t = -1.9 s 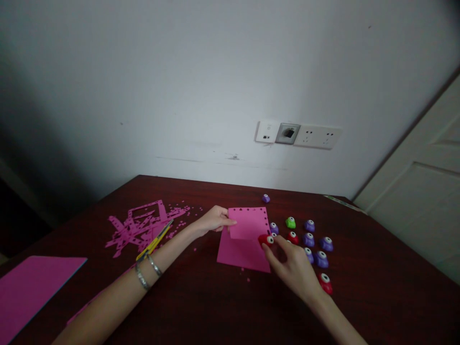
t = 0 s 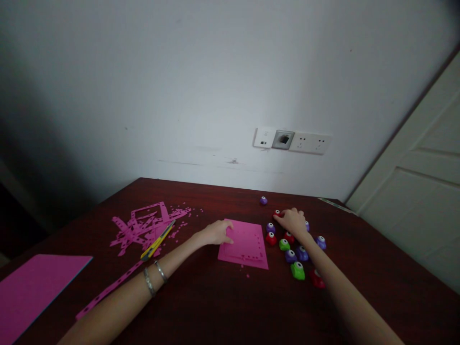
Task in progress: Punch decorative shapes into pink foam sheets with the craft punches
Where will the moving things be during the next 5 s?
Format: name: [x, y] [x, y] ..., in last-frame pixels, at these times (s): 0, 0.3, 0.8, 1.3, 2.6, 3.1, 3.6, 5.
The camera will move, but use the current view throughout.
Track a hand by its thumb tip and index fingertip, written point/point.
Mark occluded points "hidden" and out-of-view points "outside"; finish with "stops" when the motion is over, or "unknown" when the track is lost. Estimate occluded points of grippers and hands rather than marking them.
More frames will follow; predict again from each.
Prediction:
purple craft punch: [264, 200] [264, 200] [264, 200] [264, 200] [264, 200] [263, 199] [257, 197] [254, 252]
left hand: [234, 244]/[234, 231] [233, 244]/[233, 231] [234, 243]/[234, 230] [234, 242]/[234, 230] [268, 205]/[258, 198] [264, 202]/[259, 200] [257, 202]/[253, 199] [230, 234]/[229, 229]
right hand: [275, 214]/[282, 215] [276, 217]/[276, 219] [264, 253]/[262, 257] [266, 257]/[261, 256] [265, 252]/[259, 253] [265, 252]/[262, 256] [269, 244]/[264, 243] [254, 256]/[252, 259]

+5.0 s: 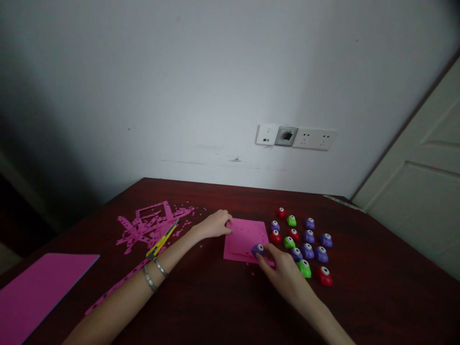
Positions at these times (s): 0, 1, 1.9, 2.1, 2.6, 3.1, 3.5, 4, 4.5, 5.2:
small pink foam sheet with punched edges: [247, 241] [246, 240] [252, 226] [254, 228] [256, 230] [256, 230] [256, 230] stops
left hand: [234, 232]/[233, 227] [236, 233]/[236, 227] [240, 221]/[236, 223] [241, 223]/[238, 225] [242, 224]/[239, 226] [243, 225]/[240, 227] stops
right hand: [259, 254]/[257, 257] [257, 262]/[254, 262] [261, 251]/[263, 250] [264, 250]/[267, 251] [264, 252]/[269, 256] [266, 250]/[273, 257] [266, 250]/[273, 258] [264, 252]/[270, 258] [258, 251]/[264, 258] [257, 251]/[262, 257]

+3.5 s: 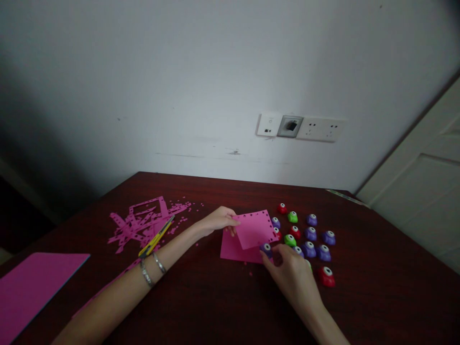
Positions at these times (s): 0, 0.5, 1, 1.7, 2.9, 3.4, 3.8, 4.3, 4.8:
purple craft punch: [266, 250] [264, 251] [256, 251] [255, 250] [256, 249] [261, 247] [261, 248] [261, 247] [263, 245]
right hand: [265, 251]/[272, 259] [263, 253]/[270, 259] [257, 252]/[263, 259] [255, 252]/[261, 258] [256, 251]/[259, 254] [261, 250]/[264, 252] [261, 251]/[265, 253] [261, 250]/[263, 252] [262, 248]/[265, 247]

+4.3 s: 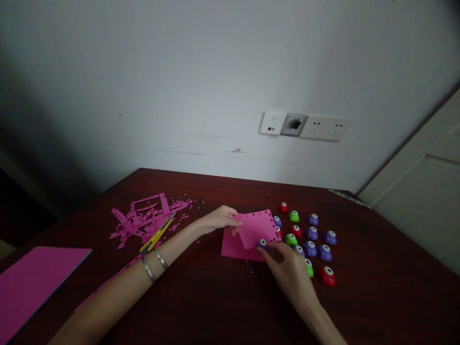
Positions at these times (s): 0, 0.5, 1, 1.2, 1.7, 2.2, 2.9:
purple craft punch: [262, 245] [264, 244] [269, 240] [269, 239] [268, 241] stops
small pink foam sheet with punched edges: [257, 229] [259, 225] [259, 222] [259, 221] [260, 219] [262, 219] [263, 223]
right hand: [262, 248]/[264, 250] [264, 247]/[267, 246] [268, 246]/[272, 241] stops

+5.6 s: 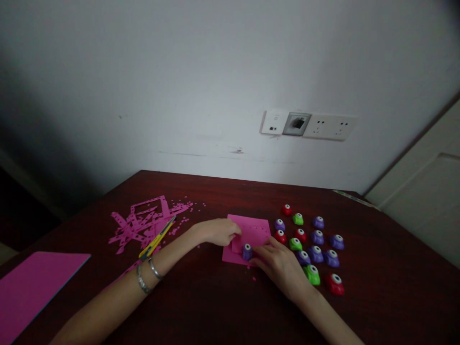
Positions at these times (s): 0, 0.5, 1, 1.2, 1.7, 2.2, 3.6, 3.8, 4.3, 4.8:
right hand: [254, 259]/[253, 257] [252, 258]/[251, 257] [251, 260]/[251, 255] [250, 259]/[251, 253] [249, 242]/[264, 265] [241, 244]/[257, 260] [238, 245]/[254, 257] [237, 245]/[254, 257] [237, 245]/[255, 256] [239, 246]/[256, 260]

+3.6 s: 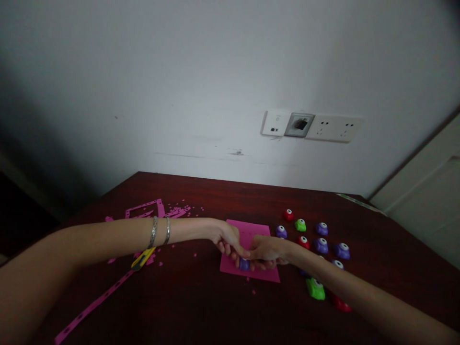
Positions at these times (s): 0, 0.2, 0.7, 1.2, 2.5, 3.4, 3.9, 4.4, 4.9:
left hand: [254, 262]/[237, 263] [254, 261]/[236, 263] [254, 263]/[236, 263] [247, 257]/[235, 251] [245, 248]/[234, 252] [254, 264]/[233, 264] [254, 261]/[232, 263] [255, 263]/[235, 262] [245, 279]/[242, 262]
right hand: [236, 256]/[254, 269] [236, 256]/[254, 269] [235, 256]/[255, 268] [238, 256]/[256, 273] [244, 257]/[260, 275] [243, 261]/[253, 271] [245, 261]/[253, 266] [243, 261]/[254, 269] [248, 259]/[251, 262]

